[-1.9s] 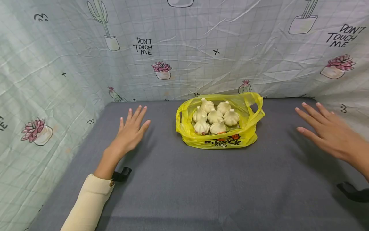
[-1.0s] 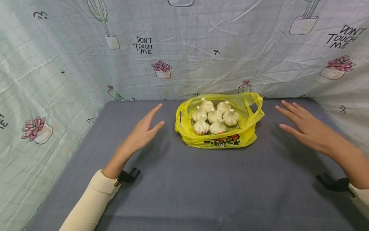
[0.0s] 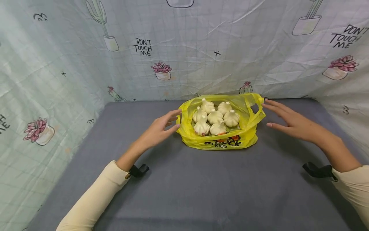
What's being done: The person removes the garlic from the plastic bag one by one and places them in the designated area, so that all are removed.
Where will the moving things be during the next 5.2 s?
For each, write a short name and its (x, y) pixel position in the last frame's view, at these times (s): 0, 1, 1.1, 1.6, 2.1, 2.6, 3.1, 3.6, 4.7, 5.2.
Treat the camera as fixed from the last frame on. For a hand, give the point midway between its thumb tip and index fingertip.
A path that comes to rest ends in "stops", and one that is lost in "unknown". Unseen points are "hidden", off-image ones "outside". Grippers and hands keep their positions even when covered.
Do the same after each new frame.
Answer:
left hand: (180, 118) (191, 117) (192, 116) (194, 115) (197, 115) (202, 116) (205, 118) (205, 118) (203, 120) (205, 127)
right hand: (264, 115) (251, 112) (250, 113) (250, 115) (249, 118) (245, 119) (248, 116) (246, 110) (247, 117) (248, 117)

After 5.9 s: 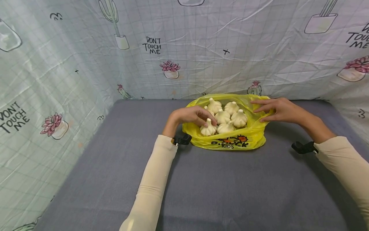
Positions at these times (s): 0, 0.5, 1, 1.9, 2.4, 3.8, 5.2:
white garlic bulb: (208, 129) (207, 123) (200, 121) (187, 125) (182, 125) (169, 125) (157, 118)
left hand: (211, 125) (210, 119) (202, 117) (188, 122) (182, 122) (168, 121) (156, 114)
right hand: (256, 118) (257, 117) (257, 114) (256, 113) (258, 109) (256, 114) (256, 113)

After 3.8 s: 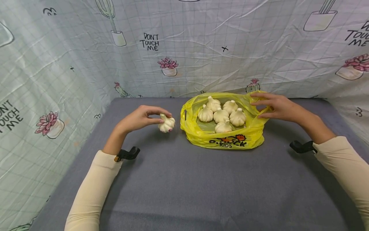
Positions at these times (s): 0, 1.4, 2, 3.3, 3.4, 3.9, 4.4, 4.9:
white garlic bulb: (167, 124) (155, 116) (148, 111) (146, 111) stops
left hand: (166, 120) (154, 112) (146, 107) (144, 104) (145, 103) (148, 92) (162, 96) (176, 102)

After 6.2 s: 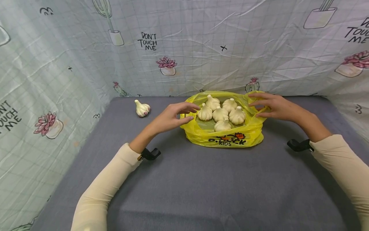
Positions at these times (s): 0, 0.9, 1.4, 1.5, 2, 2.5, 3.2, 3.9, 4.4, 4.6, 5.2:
white garlic bulb: (223, 126) (223, 126) (223, 126) (223, 126) (223, 126) (223, 126) (222, 128) (219, 125) (213, 124) (209, 122) (200, 118)
left hand: (196, 113) (208, 115) (215, 114) (216, 115) (222, 117) (227, 119) (227, 124) (223, 122) (217, 119) (214, 117) (204, 112)

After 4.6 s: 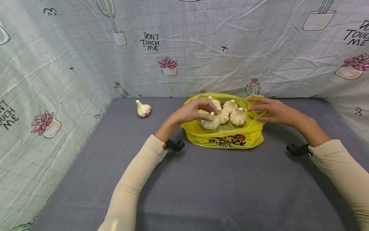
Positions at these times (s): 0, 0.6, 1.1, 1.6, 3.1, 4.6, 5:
white garlic bulb: (210, 122) (201, 118) (200, 115) (192, 116) (176, 119) (162, 110) (162, 108)
left hand: (215, 117) (205, 112) (202, 109) (196, 110) (178, 114) (164, 104) (162, 102)

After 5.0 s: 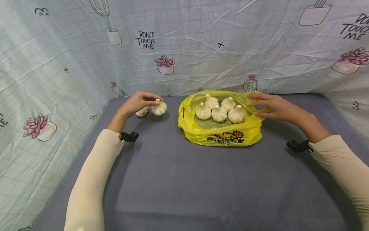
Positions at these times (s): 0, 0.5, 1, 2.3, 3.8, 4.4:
white garlic bulb: (159, 108) (158, 106) (156, 107) (154, 108) hidden (152, 105)
left hand: (159, 101) (157, 100) (156, 100) (153, 101) (178, 101) (191, 102)

